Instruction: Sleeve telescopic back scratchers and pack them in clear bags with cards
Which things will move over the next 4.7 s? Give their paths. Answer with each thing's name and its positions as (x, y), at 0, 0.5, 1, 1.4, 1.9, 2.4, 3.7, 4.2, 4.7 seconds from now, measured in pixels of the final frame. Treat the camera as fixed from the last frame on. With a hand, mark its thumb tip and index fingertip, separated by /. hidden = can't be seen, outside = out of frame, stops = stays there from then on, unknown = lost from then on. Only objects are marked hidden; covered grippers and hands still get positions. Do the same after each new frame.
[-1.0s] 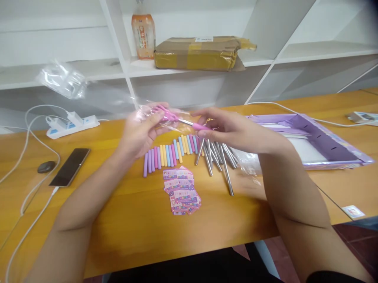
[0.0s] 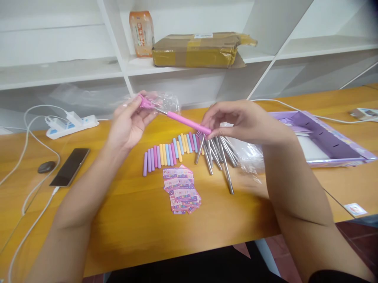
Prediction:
pink telescopic back scratcher: (175, 116) (165, 118) (155, 114) (158, 118) (158, 112) (164, 118) (162, 195) (165, 196) (168, 197)
clear plastic sleeve bag: (118, 100) (142, 110) (150, 115) (156, 118) (148, 105) (161, 114) (160, 189) (164, 190) (167, 191)
pink printed card: hidden hidden hidden hidden hidden hidden (172, 179) (183, 131) (176, 138)
left hand: (142, 94)/(145, 89) (176, 116)/(174, 118) (173, 122)/(177, 128) (176, 121)/(170, 135) (190, 138)/(183, 141) (185, 149)/(184, 144) (165, 145)/(159, 151) (180, 142)/(177, 142) (180, 140)/(180, 137)
right hand: (205, 139)/(204, 129) (198, 141)/(198, 123) (197, 157)/(185, 131) (185, 150)/(186, 153) (178, 137)/(183, 130) (176, 150)/(177, 141) (177, 186)/(177, 180) (186, 140)/(186, 128) (183, 141)/(177, 117)

